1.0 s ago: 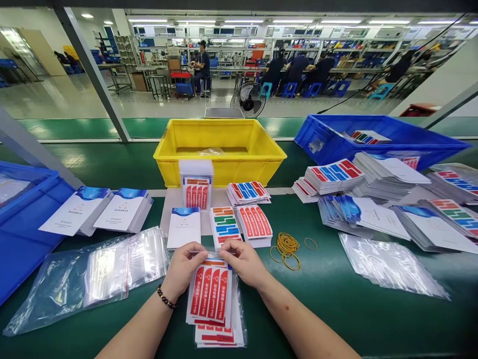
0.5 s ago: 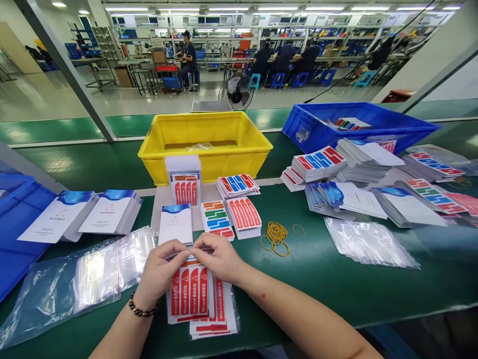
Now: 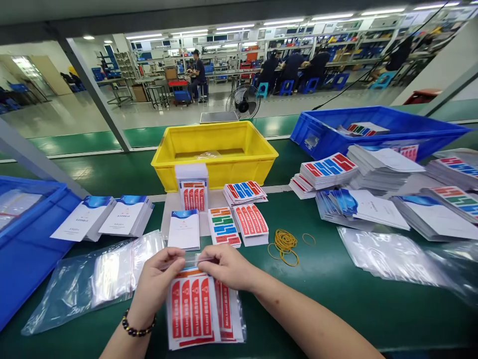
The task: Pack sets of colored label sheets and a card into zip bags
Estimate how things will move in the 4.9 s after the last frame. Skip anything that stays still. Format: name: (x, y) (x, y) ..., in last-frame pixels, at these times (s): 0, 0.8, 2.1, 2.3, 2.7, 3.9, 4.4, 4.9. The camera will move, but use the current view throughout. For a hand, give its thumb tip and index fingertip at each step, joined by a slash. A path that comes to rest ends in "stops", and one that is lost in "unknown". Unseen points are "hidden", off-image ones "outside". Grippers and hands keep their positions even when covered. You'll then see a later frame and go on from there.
filled zip bag of red labels: (191, 304) (214, 283) (215, 297) (215, 297) (215, 297) (215, 297) (215, 297) hidden
clear zip bag: hidden hidden (210, 282) (208, 281) (200, 276) (213, 293) (242, 283) (242, 283)
white card with blue top: (184, 228) (184, 228) (184, 228) (184, 228) (184, 228) (181, 231) (188, 232) (213, 274)
left hand: (180, 257)/(179, 255) (237, 326)/(241, 287) (212, 255)/(209, 269) (209, 246)/(209, 262) (214, 262)/(206, 276) (212, 287)/(206, 295) (182, 241)/(213, 254) (207, 273)/(219, 266)
right hand: (200, 265)/(200, 268) (221, 258)/(220, 264) (220, 262)/(207, 252) (217, 265)/(205, 252) (219, 256)/(224, 269) (189, 250)/(181, 240) (208, 241)/(201, 243) (219, 213)/(215, 214)

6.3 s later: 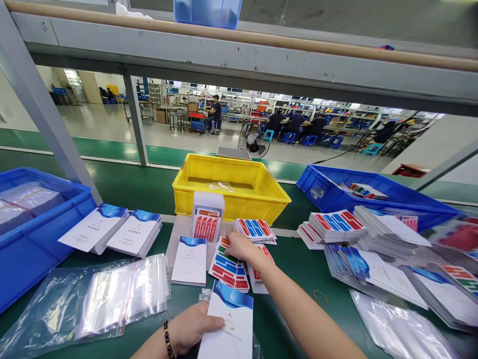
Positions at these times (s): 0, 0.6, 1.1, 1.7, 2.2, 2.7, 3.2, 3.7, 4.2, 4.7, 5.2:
clear zip bag: (255, 346) (255, 346) (255, 346) (255, 346) (255, 346) (255, 346) (255, 346) (255, 346) (229, 338) (228, 340) (224, 334)
white card with blue top: (229, 323) (227, 323) (207, 328) hidden hidden hidden hidden hidden hidden hidden hidden
multicolored label sheet: (229, 265) (229, 264) (232, 319) (227, 316) (225, 317) (224, 316) (219, 310) (216, 271) (251, 252) (247, 256) (236, 281)
red label sheet: (262, 259) (262, 259) (262, 259) (262, 259) (261, 258) (262, 259) (237, 280) (222, 300) (242, 281) (239, 283) (223, 343)
left hand: (228, 324)/(236, 321) (226, 321)/(236, 317) (217, 286)/(234, 299) (230, 295)/(228, 303) (226, 295)/(225, 302) (225, 294)/(224, 302) (218, 281)/(225, 288) (220, 286)/(227, 293) (229, 306)/(232, 320) (226, 313)/(228, 320) (223, 296)/(222, 305)
right hand: (224, 247)/(227, 242) (228, 242)/(225, 236) (234, 279)/(231, 266) (254, 268)/(263, 273) (255, 271)/(260, 274) (268, 273)/(262, 273) (243, 299)/(232, 291) (222, 336)/(213, 320) (257, 269)/(255, 267) (254, 269)/(253, 267) (233, 302)/(234, 313)

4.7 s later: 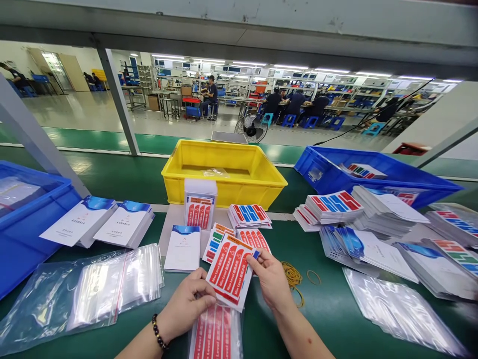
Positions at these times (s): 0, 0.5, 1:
multicolored label sheet: (239, 242) (228, 268) (214, 299)
red label sheet: (229, 271) (210, 332) (211, 332)
left hand: (217, 299)/(219, 306) (213, 284)/(213, 292) (216, 284)/(207, 290)
right hand: (245, 256)/(245, 253) (224, 289)/(225, 299) (222, 289)/(221, 282)

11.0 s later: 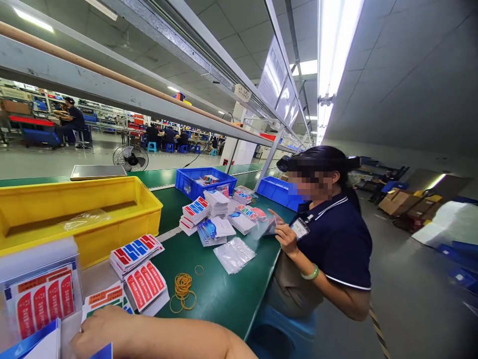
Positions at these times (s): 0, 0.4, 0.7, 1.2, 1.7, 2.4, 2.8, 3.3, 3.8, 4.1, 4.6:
multicolored label sheet: (105, 302) (86, 313) outside outside outside outside outside outside outside outside (78, 356)
red label sheet: (145, 284) (145, 284) (145, 284) (145, 284) (141, 288) (140, 284) (140, 279) (142, 280) outside outside outside
right hand: outside (104, 320)/(88, 321) outside (134, 308)/(143, 296) (138, 308)/(146, 301) (131, 302)/(143, 295) (132, 299)/(140, 297) (148, 305)/(146, 295) outside outside (107, 341)/(109, 341)

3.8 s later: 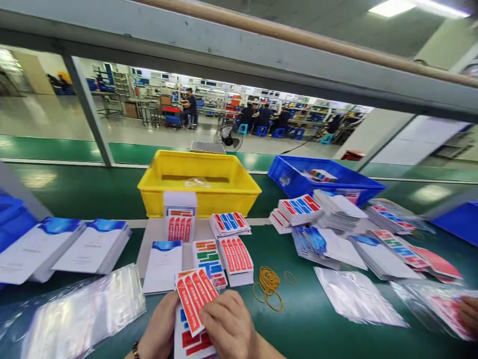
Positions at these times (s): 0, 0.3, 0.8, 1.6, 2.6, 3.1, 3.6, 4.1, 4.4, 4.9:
multicolored label sheet: (190, 334) (188, 273) (201, 274) (210, 255) (201, 326) (200, 316) (199, 326) (196, 325) (196, 325) hidden
red label sheet: (197, 297) (190, 307) (200, 312) (205, 289) (195, 358) (201, 345) (196, 354) outside stops
clear zip bag: (230, 316) (230, 316) (230, 316) (201, 340) (196, 341) (200, 333) (193, 345) outside stops
clear zip bag: hidden hidden hidden hidden hidden hidden (112, 303) (113, 307) (120, 315) (186, 336)
left hand: (190, 291)/(194, 291) (182, 279)/(196, 289) (199, 302)/(203, 303) (199, 308)/(197, 316) (197, 299)/(197, 308) (198, 297)/(192, 307) (199, 310)/(197, 315) (112, 312)/(107, 323) (128, 313)/(123, 336) (192, 296)/(187, 319)
right hand: (214, 323)/(202, 314) (197, 336)/(191, 335) (217, 279)/(214, 277) (223, 269)/(222, 250) (205, 312)/(204, 320) (205, 303)/(204, 295) (198, 306)/(203, 317) (209, 296)/(204, 296) (199, 307)/(190, 313) (196, 321)/(183, 297)

